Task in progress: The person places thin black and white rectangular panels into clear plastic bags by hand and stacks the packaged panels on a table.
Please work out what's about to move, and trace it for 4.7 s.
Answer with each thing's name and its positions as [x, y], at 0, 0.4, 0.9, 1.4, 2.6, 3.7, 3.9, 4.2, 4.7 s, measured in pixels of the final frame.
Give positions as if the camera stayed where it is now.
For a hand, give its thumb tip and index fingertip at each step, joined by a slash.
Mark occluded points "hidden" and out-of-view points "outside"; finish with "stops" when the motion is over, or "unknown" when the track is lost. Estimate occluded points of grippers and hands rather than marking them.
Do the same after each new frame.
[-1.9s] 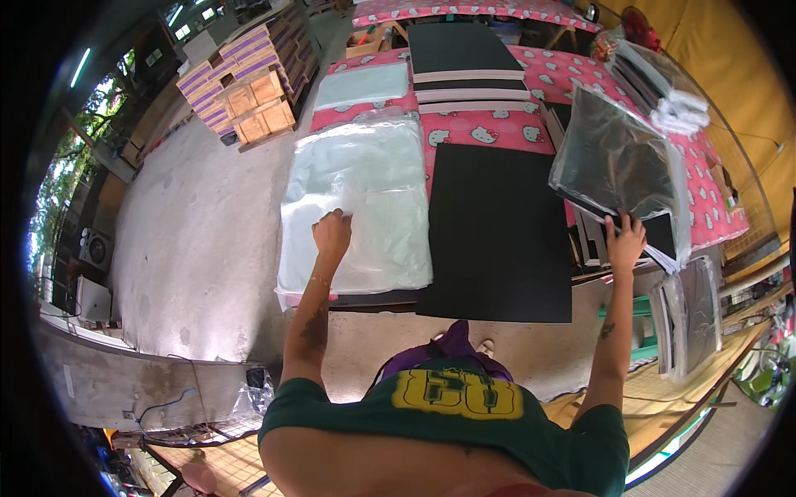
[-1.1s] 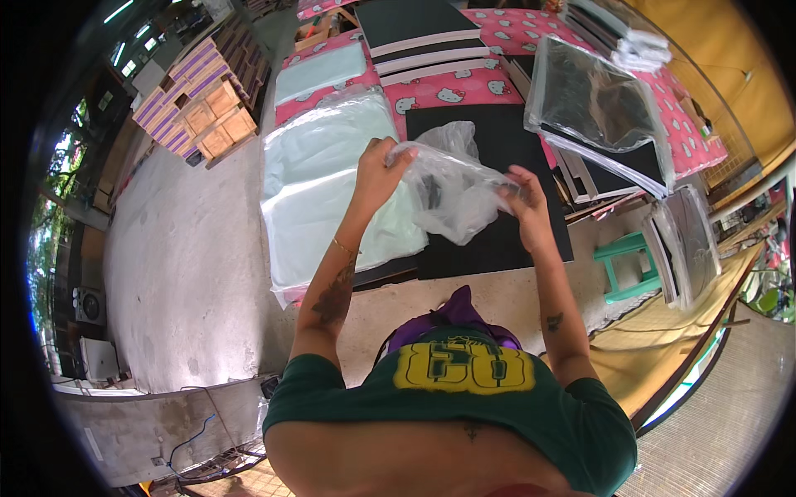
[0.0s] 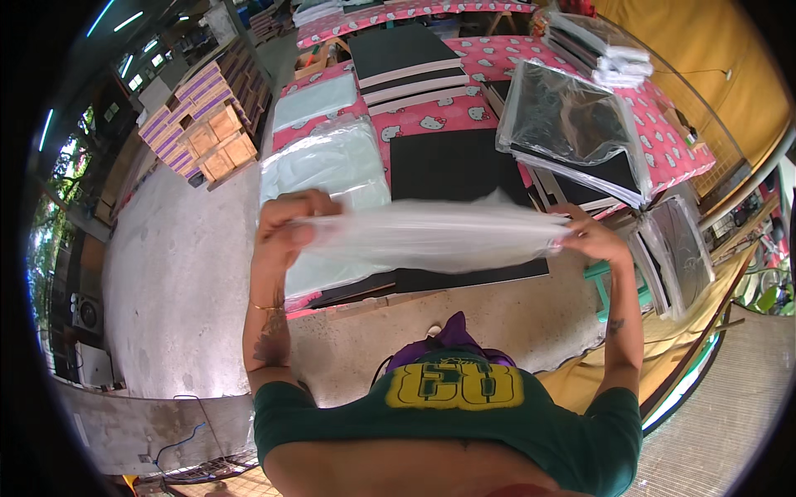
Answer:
clear plastic bag: [435, 234] [455, 251] [503, 225] [452, 235] [440, 277] [462, 112] [463, 82] [454, 101] [496, 126]
black and white panel: [463, 196] [463, 196] [463, 196] [463, 196] [463, 196] [463, 148] [460, 114] [455, 111] [495, 129]
left hand: [316, 236]/[317, 231] [364, 221]/[377, 225] [399, 236]/[406, 236] [446, 213]/[437, 147] [327, 238]/[342, 232] [277, 145]/[290, 119] [336, 119]/[338, 106] [362, 188]/[365, 181] [422, 164]/[420, 149]
right hand: [564, 239]/[557, 228] [571, 243]/[548, 227] [609, 173]/[588, 161] [520, 239]/[497, 196] [549, 308]/[528, 304] [639, 139]/[626, 115] [597, 120]/[586, 110] [549, 182]/[541, 181] [559, 193]/[567, 188]

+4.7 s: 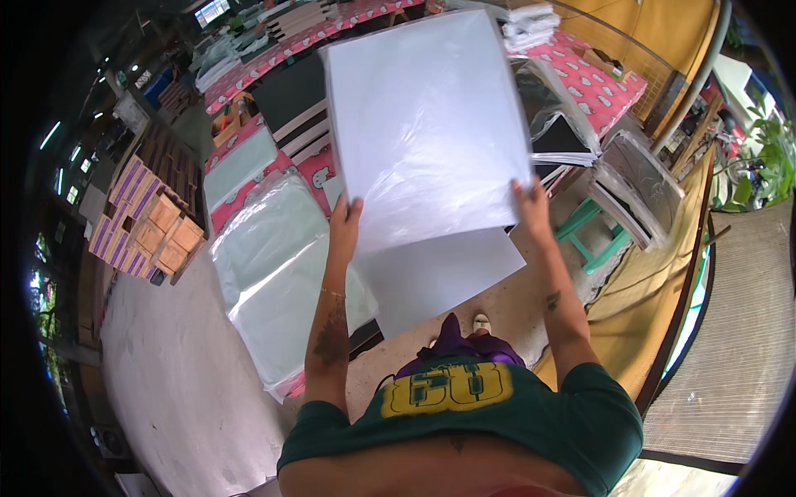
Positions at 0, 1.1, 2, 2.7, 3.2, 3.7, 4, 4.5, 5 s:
clear plastic bag: [427, 134] [507, 101] [503, 107] stops
black and white panel: [427, 137] [508, 102] [504, 110] stops
clear plastic bag: hidden hidden [307, 288] [394, 248] [465, 226] [420, 280] [453, 290] [437, 209] [425, 304]
left hand: [365, 202]/[357, 187] [440, 144]/[436, 138] [313, 283]/[310, 278] [245, 300]/[246, 305] [385, 238]/[385, 235] [314, 273]/[318, 267] [431, 257]/[428, 217] [354, 282]/[330, 258] [329, 311]/[354, 296]
right hand: [513, 182]/[518, 173] [518, 155]/[525, 133] [328, 288]/[325, 293] [537, 183]/[528, 183] [441, 247]/[450, 247] [518, 232]/[494, 206] [491, 267]/[482, 258] [543, 242]/[546, 216] [538, 266]/[525, 270]

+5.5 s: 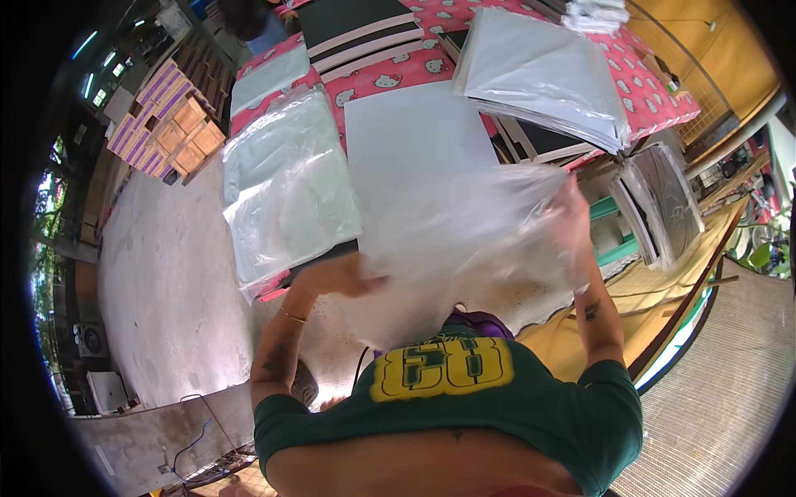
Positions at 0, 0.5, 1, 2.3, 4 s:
clear plastic bag: [466, 242] [422, 254] [439, 258] [430, 56] [549, 68]
black and white panel: [423, 159] [423, 159] [430, 172] [429, 60] [548, 77]
left hand: [362, 269]/[380, 260] [322, 252]/[334, 233] [365, 271]/[356, 248] [338, 151]/[344, 150] [284, 183]/[281, 198]
right hand: [558, 197]/[537, 198] [539, 238]/[522, 234] [520, 242]/[523, 216] [515, 151]/[511, 146] [392, 149]/[400, 115]

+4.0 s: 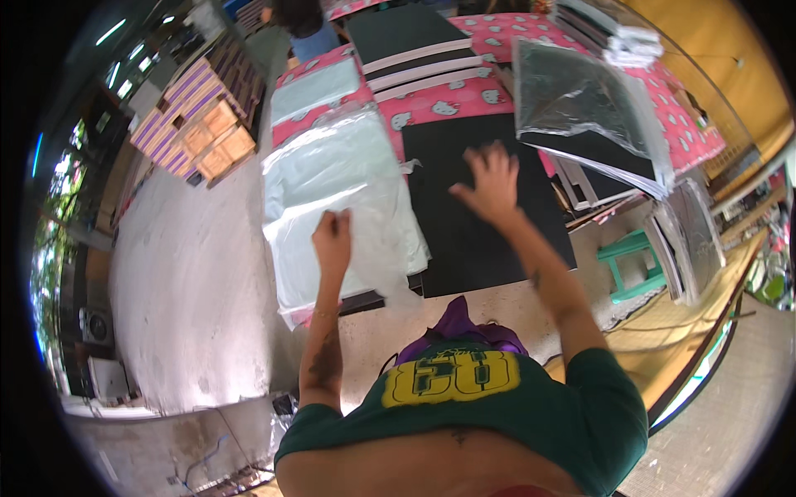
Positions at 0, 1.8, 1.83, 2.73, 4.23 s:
clear plastic bag: [373, 242] [492, 231] [495, 234] [561, 223] [521, 268]
left hand: [346, 212]/[340, 228] [452, 179]/[436, 170] [465, 179]/[450, 167] [471, 190]/[471, 137] [407, 253]/[407, 244]
right hand: [459, 185]/[471, 151] [545, 218]/[540, 214] [546, 214]/[541, 210] [612, 227]/[603, 206] [600, 280]/[598, 272]

